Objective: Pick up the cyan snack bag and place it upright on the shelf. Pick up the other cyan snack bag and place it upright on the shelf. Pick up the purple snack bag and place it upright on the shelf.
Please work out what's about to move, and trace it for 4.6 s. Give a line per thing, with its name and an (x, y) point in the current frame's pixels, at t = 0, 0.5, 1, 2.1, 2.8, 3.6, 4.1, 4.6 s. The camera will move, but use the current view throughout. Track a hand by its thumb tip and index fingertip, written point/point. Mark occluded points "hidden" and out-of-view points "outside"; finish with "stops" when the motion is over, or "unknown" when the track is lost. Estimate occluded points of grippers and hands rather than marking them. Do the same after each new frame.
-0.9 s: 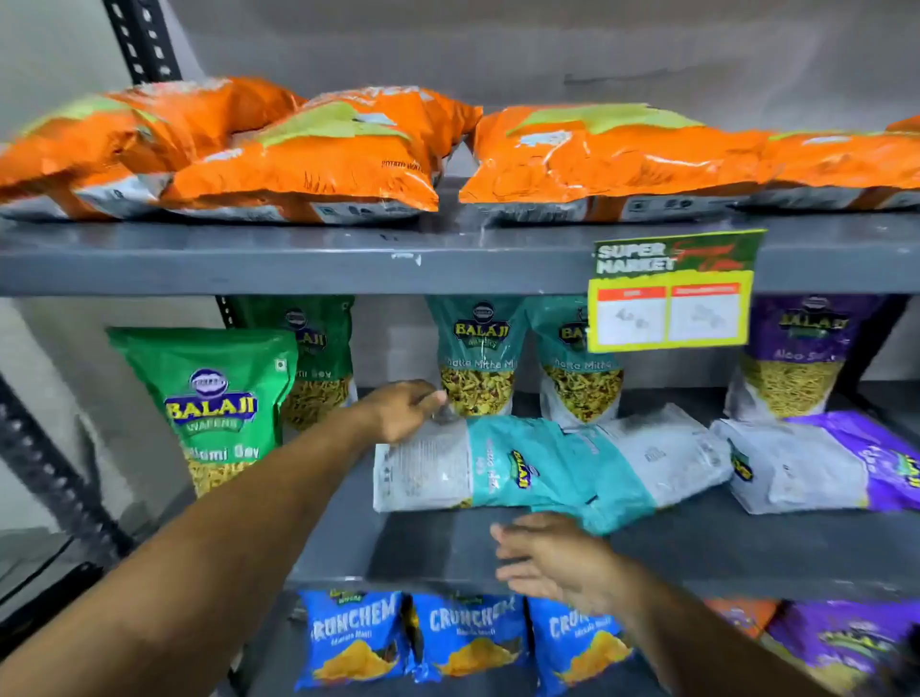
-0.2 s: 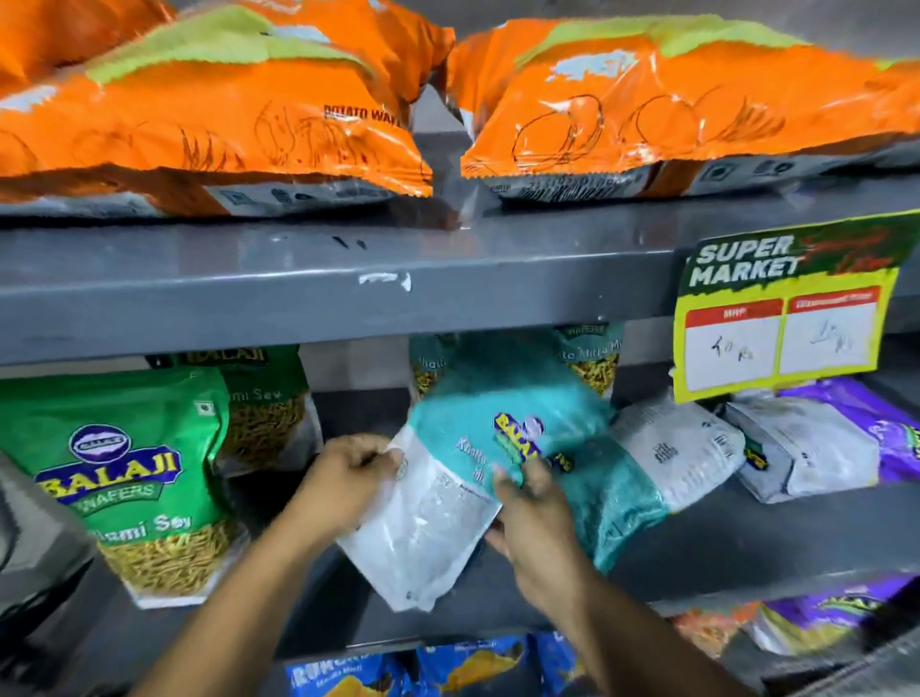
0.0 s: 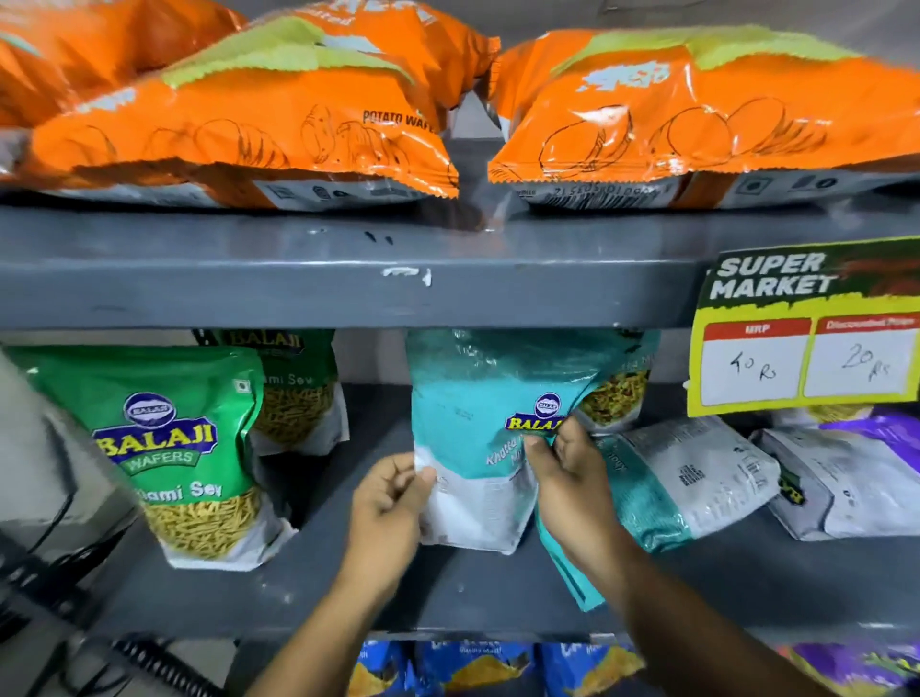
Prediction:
cyan Balaji snack bag: (492, 434) (482, 442) (459, 445) (460, 460) stops
cyan Balaji snack bag: (668, 486) (668, 486) (668, 486) (668, 486) (707, 442) (713, 433) (664, 443) (638, 436)
left hand: (426, 472)/(437, 469) (431, 483)/(399, 435) (476, 475)/(444, 440) (438, 570)/(415, 568) (623, 449)/(651, 453) (737, 486)/(729, 505) (656, 525)/(602, 476) (832, 408)/(797, 393)
right hand: (526, 435)/(519, 421) (526, 506)/(536, 471) (454, 588)/(490, 490) (524, 491)/(515, 463) (729, 370)/(720, 376) (662, 565)/(691, 469) (689, 519)/(668, 483) (911, 504)/outside

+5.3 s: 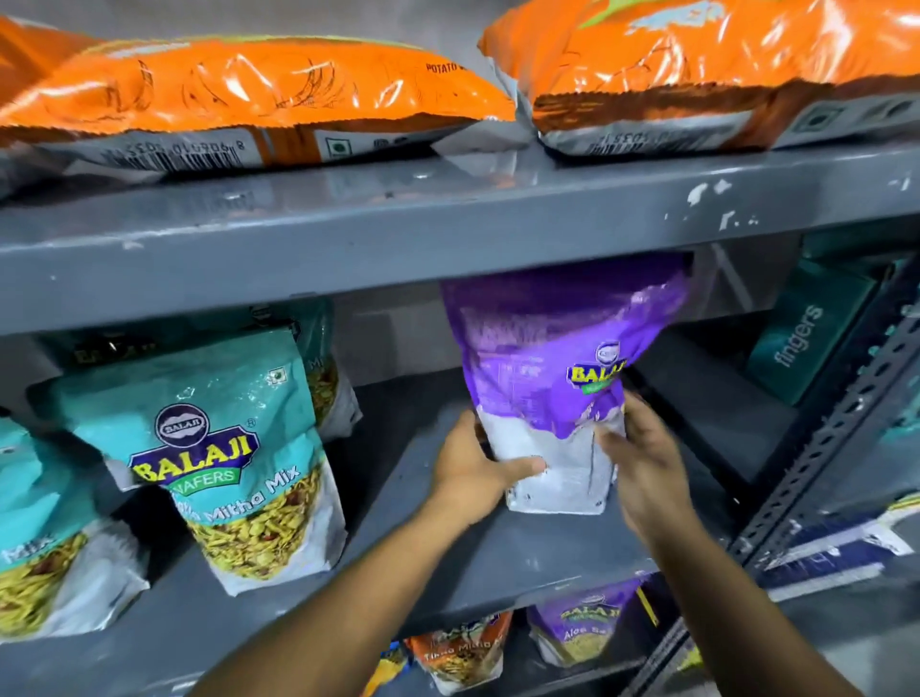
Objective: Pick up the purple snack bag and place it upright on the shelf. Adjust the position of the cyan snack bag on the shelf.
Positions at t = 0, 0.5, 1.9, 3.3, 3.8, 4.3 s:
cyan Balaji snack bag: (43, 532) (43, 532) (43, 532) (43, 532) (1, 521) outside
cyan Balaji snack bag: (223, 460) (223, 460) (223, 460) (273, 468) (252, 493) (252, 493)
purple Balaji snack bag: (561, 385) (560, 385) (561, 405) (483, 416) hidden hidden
left hand: (544, 471)/(507, 431) (558, 418)/(522, 392) (560, 527)/(520, 460) (274, 585)/(242, 505) outside (19, 635)/(26, 557)
right hand: (594, 438)/(588, 395) (502, 539)/(563, 470) (554, 318)/(545, 298) unknown

